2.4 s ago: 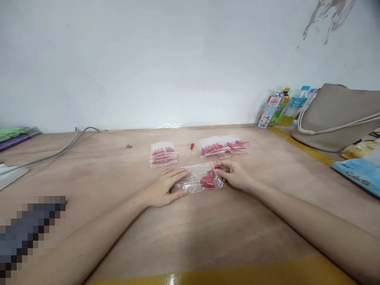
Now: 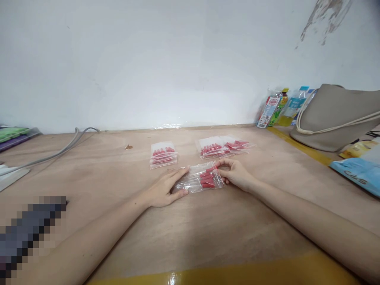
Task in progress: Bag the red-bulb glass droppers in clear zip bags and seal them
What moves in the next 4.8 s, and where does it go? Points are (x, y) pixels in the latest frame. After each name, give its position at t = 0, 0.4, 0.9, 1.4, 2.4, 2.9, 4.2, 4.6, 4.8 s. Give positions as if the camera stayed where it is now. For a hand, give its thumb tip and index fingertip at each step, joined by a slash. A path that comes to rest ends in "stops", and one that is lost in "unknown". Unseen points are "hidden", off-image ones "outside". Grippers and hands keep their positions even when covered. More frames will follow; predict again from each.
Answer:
clear zip bag of red-bulb droppers: (199, 177) (198, 178) (198, 179) (200, 178) (188, 166) (185, 156) (184, 152) (184, 156) (186, 156)
red-bulb glass dropper: (205, 171) (197, 172) hidden hidden hidden hidden hidden hidden hidden
left hand: (186, 191)/(191, 168) (187, 191)/(191, 170) (187, 191)/(191, 171) (183, 173)/(185, 159) (186, 185)/(191, 170) (177, 167)/(178, 167) (176, 167)/(174, 170) stops
right hand: (212, 171)/(215, 167) (208, 168)/(210, 171) (210, 175)/(210, 176) (209, 166)/(213, 160) (211, 171)/(204, 167) (200, 162)/(201, 164) (178, 165)/(181, 167) (191, 162)/(193, 166) (200, 162)/(201, 164)

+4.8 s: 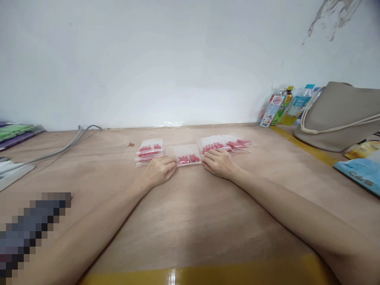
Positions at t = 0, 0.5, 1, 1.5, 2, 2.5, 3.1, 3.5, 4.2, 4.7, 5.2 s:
clear zip bag of red-bulb droppers: (188, 154) (186, 155) (182, 146) (187, 147) stops
clear zip bag of red-bulb droppers: (151, 146) (152, 143) (153, 147) (183, 164) (190, 170) (194, 170) (190, 165) (190, 165) (193, 170) (186, 171) (178, 144)
left hand: (176, 166)/(176, 169) (162, 155)/(164, 149) (152, 150)/(155, 147) (190, 178)/(195, 173) (181, 186)/(184, 185) (182, 181)/(183, 182) (184, 180)/(184, 180) (185, 180)/(183, 181) (181, 184)/(180, 185) (177, 178)/(185, 170) (175, 150)/(180, 145)
right hand: (202, 160)/(203, 163) (189, 163)/(184, 161) (183, 158)/(178, 152) (199, 175)/(195, 168) (207, 180)/(206, 182) (209, 179)/(210, 182) (188, 177)/(192, 180) (190, 176)/(193, 180) (206, 178)/(213, 179) (202, 182)/(201, 175) (206, 176)/(205, 178)

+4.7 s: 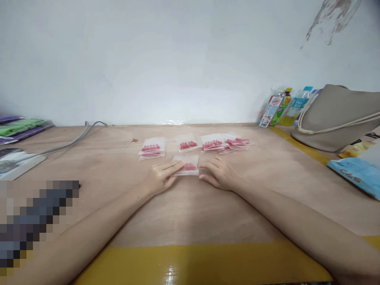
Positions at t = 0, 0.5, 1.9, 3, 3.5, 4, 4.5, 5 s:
clear zip bag of red-bulb droppers: (186, 165) (179, 141) (174, 143) stops
clear zip bag of red-bulb droppers: (153, 145) (153, 145) (156, 141) (190, 165) (189, 162) stops
left hand: (177, 171)/(185, 164) (176, 147)/(181, 142) (154, 148)/(160, 143) (182, 176)/(184, 176) (184, 173)/(186, 174) (183, 175)/(185, 175) (178, 171)/(181, 171) (184, 171)/(187, 170)
right hand: (201, 176)/(200, 170) (204, 171)/(203, 172) (204, 171)/(202, 170) (197, 174)/(198, 177) (190, 173)/(192, 174) (190, 171)/(193, 175) (200, 169)/(202, 171) (203, 167)/(205, 169)

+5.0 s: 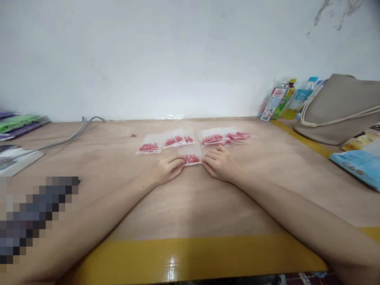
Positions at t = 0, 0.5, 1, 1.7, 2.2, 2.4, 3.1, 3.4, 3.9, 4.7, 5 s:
left hand: (183, 166)/(187, 164) (198, 164)/(198, 165) (197, 164)/(197, 166) (177, 165)/(175, 167) (179, 162)/(175, 154) (180, 156)/(180, 152) (186, 163)/(184, 155) (186, 173)/(188, 168) (185, 169)/(186, 168) stops
right hand: (203, 162)/(205, 164) (201, 164)/(203, 165) (201, 163)/(204, 164) (204, 162)/(205, 165) (207, 161)/(208, 165) (207, 162)/(208, 165) (201, 166)/(201, 168) (200, 165)/(202, 167) (191, 165)/(195, 169) (190, 165)/(193, 167) (198, 163)/(200, 166)

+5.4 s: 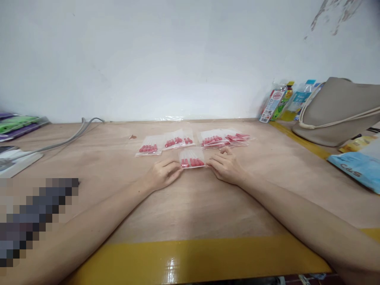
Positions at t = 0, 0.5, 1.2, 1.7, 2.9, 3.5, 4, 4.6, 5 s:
clear zip bag of red-bulb droppers: (192, 158) (177, 161) (164, 139) stops
clear zip bag of red-bulb droppers: (150, 146) (150, 146) (148, 144) hidden (192, 161) (195, 159) (191, 158) stops
left hand: (181, 172)/(183, 167) (165, 166)/(177, 159) (156, 151)/(150, 132) unknown
right hand: (210, 163)/(208, 166) (204, 172)/(204, 162) (204, 170)/(203, 164) (203, 171)/(203, 166) (210, 167)/(207, 169) (210, 165)/(210, 168) (200, 169)/(199, 169) (191, 167)/(193, 171) (207, 165)/(208, 168)

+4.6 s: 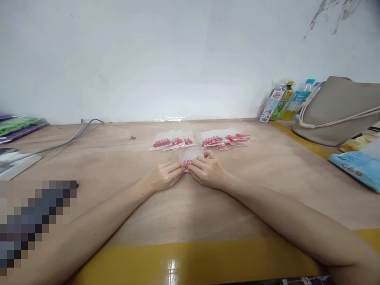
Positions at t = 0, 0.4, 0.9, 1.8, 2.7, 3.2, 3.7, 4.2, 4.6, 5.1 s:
clear zip bag of red-bulb droppers: (189, 160) (189, 160) (179, 159) (152, 141) (148, 145) stops
clear zip bag of red-bulb droppers: (212, 138) (212, 138) (212, 138) (207, 146) (193, 162) (191, 160) (191, 159) (189, 157) (188, 158) (191, 160)
left hand: (183, 172)/(185, 172) (174, 172)/(176, 172) (171, 167)/(173, 153) (147, 142)/(145, 147) (184, 176)/(190, 170) (183, 173)/(185, 172) (181, 172)/(183, 173) (183, 172)/(187, 172) (183, 173)/(185, 173) (180, 174)/(182, 174)
right hand: (191, 168)/(193, 171) (207, 165)/(208, 168) (213, 156)/(210, 149) (208, 156)/(204, 155) (205, 172)/(198, 167) (207, 168)/(206, 170) (207, 166)/(208, 170) (188, 169)/(189, 171) (189, 168)/(192, 172) (207, 166)/(210, 169)

